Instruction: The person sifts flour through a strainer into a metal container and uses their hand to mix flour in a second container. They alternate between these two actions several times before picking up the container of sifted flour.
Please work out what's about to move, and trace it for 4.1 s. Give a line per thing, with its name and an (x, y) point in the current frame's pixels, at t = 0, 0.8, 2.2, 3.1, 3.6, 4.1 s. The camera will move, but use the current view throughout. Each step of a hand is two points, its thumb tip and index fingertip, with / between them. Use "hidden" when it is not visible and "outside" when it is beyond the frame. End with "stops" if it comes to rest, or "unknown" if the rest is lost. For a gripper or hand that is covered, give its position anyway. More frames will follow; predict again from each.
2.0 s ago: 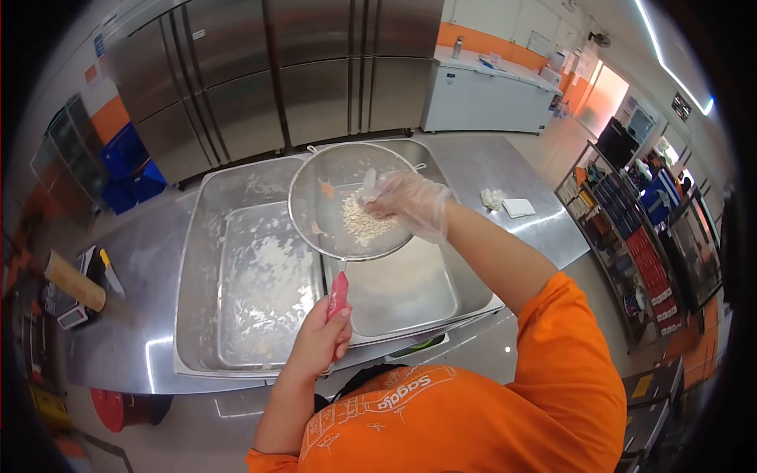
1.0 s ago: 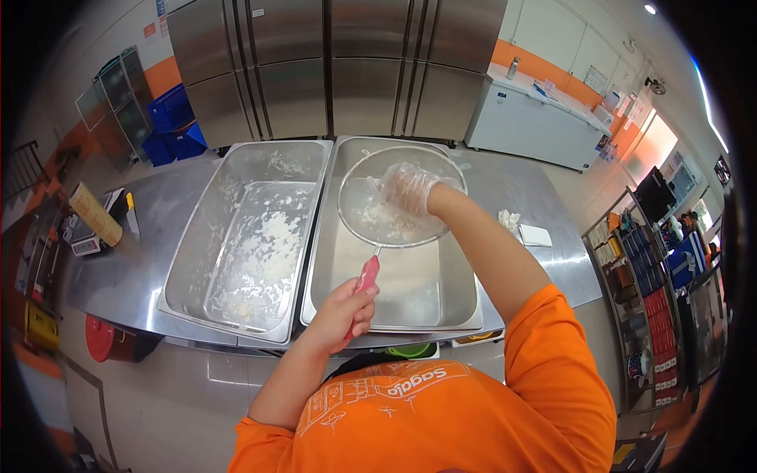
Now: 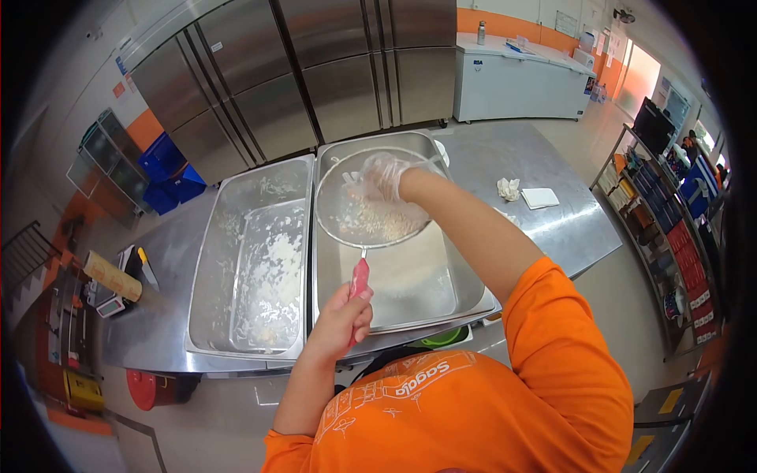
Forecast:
mesh strainer with red handle: (376, 200) (357, 195) (130, 362) (167, 281) (327, 199) (261, 217)
left hand: (366, 290)/(371, 293) (351, 274)/(356, 277) (148, 413)/(155, 413) (179, 354)/(184, 353) (314, 298)/(319, 301) (255, 312)/(262, 310)
right hand: (356, 192)/(358, 177) (377, 188)/(372, 172) (250, 342)/(260, 347) (228, 279)/(233, 279) (310, 202)/(315, 191) (283, 165)/(277, 156)

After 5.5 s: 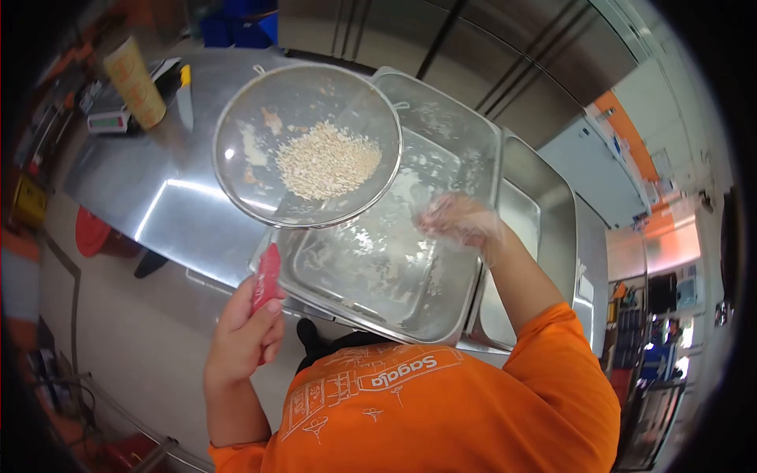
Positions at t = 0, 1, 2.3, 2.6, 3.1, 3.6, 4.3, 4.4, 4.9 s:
mesh strainer with red handle: (307, 148) (603, 272) (601, 249) (594, 254) (575, 250) (578, 247) (433, 247) (409, 258) (389, 235)
steel pan of sifted flour: (528, 236) (528, 236) (528, 236) (528, 236) (528, 236) (528, 236) (526, 261) (529, 264) (526, 256)
left hand: (276, 302)/(280, 294) (563, 328)/(559, 330) (561, 307)/(559, 310) (555, 313)/(553, 315) (548, 305)/(542, 306) (550, 309)/(542, 311) (372, 343)/(372, 344) (351, 348)/(352, 348) (325, 304)/(328, 311)
right hand: (428, 219)/(427, 216) (559, 253)/(553, 245) (567, 250)/(565, 224) (601, 252)/(604, 230) (596, 287)/(595, 278) (593, 307)/(590, 299) (562, 354)/(564, 343) (555, 359)/(559, 347) (503, 350)/(511, 332)

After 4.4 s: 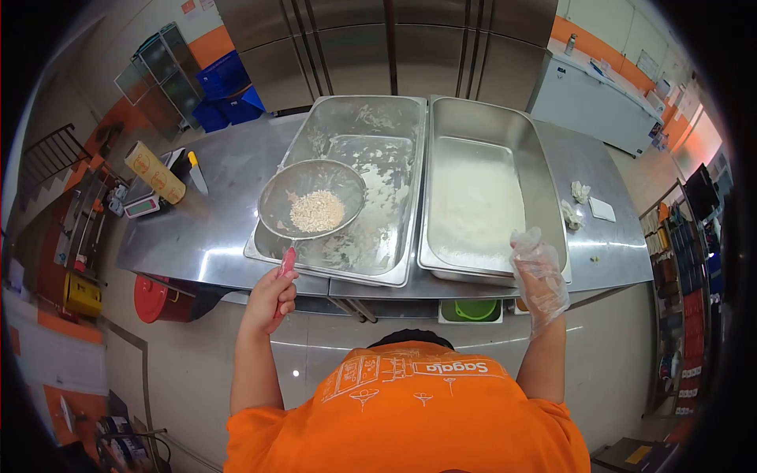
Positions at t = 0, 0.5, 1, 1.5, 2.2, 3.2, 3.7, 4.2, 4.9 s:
mesh strainer with red handle: (311, 201) (301, 194) (284, 143) (278, 140) (292, 119) (282, 109) (264, 110) (258, 119) (252, 130)
steel pan with patchy flour residue: (350, 192) (350, 192) (350, 192) (350, 192) (327, 191) (334, 199) (336, 200) (335, 202) (331, 205)
left hand: (290, 272)/(295, 275) (276, 250)/(284, 259) (268, 196)/(267, 205) (265, 192)/(266, 200) (270, 177)/(272, 181) (281, 169)/(283, 176) (275, 181)/(276, 185) (275, 185)/(274, 187) (270, 188)/(268, 189)
right hand: (517, 257)/(519, 246) (423, 253)/(430, 236) (367, 212)/(367, 209) (381, 256)/(382, 252) (327, 254)/(349, 254) (327, 252)/(347, 269) (342, 255)/(349, 252) (374, 265)/(379, 261) (325, 277)/(324, 273)

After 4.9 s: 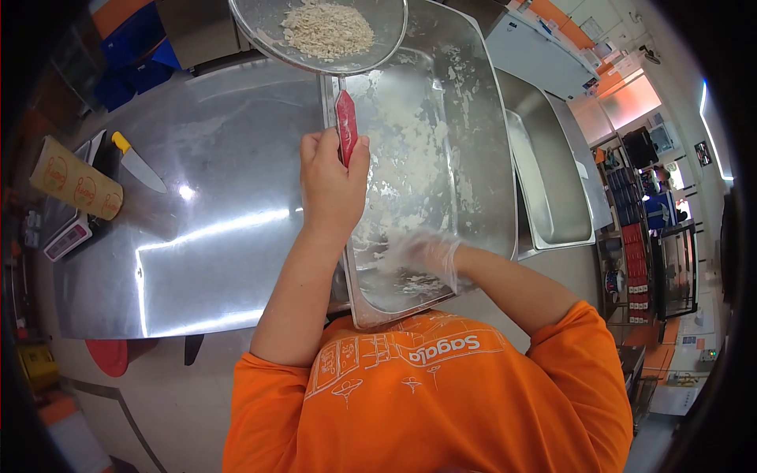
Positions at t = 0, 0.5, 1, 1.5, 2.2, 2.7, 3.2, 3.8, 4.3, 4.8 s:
mesh strainer with red handle: (321, 32) (324, 20) (316, 0) (309, 15) (339, 35) (474, 82) (591, 155) (586, 150) (572, 132) (579, 128)
steel pan with patchy flour residue: (414, 166) (414, 153) (421, 151) (420, 134) (402, 148) (394, 137) stops
left hand: (366, 144)/(348, 145) (360, 140)/(343, 143) (358, 130)/(340, 134) (351, 104)/(334, 114) (334, 116)/(322, 115) (477, 158)/(465, 168) (602, 217)/(595, 223) (610, 213)/(607, 217) (599, 203)/(596, 207) (606, 198)/(602, 202)
right hand: (406, 263)/(397, 256) (372, 274)/(364, 264) (362, 290)/(357, 285) (366, 277)/(367, 275) (431, 179)/(414, 178) (586, 118)/(578, 107) (597, 132)/(593, 128) (575, 144)/(568, 140) (568, 121)/(563, 116) (577, 116)/(571, 99)

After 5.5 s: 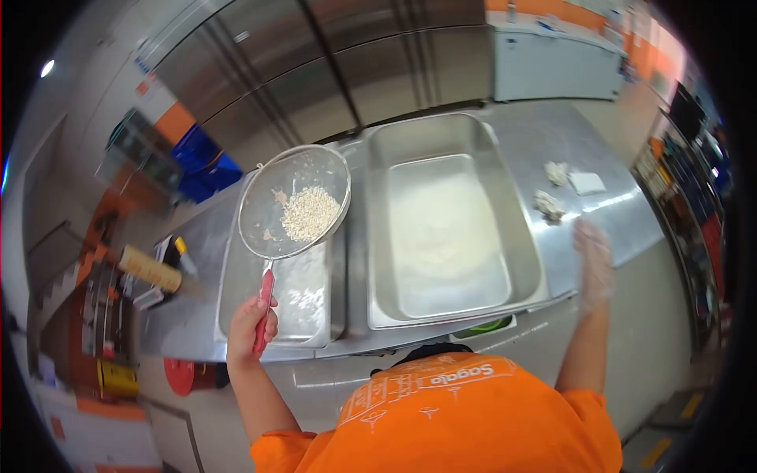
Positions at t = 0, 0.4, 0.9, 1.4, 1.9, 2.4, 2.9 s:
mesh strainer with red handle: (295, 203) (263, 285) (270, 302) stops
steel pan of sifted flour: (447, 220) (447, 220) (447, 220) (440, 234) (444, 359) (457, 457) outside
left hand: (263, 300)/(273, 304) (239, 337)/(248, 346) (204, 361)/(217, 368) (286, 415)/(289, 416) (385, 408)/(385, 401) outside outside
right hand: (587, 231)/(582, 221) (588, 284)/(583, 276) (534, 268)/(549, 258) (528, 282)/(535, 276) (546, 391)/(562, 375) outside outside

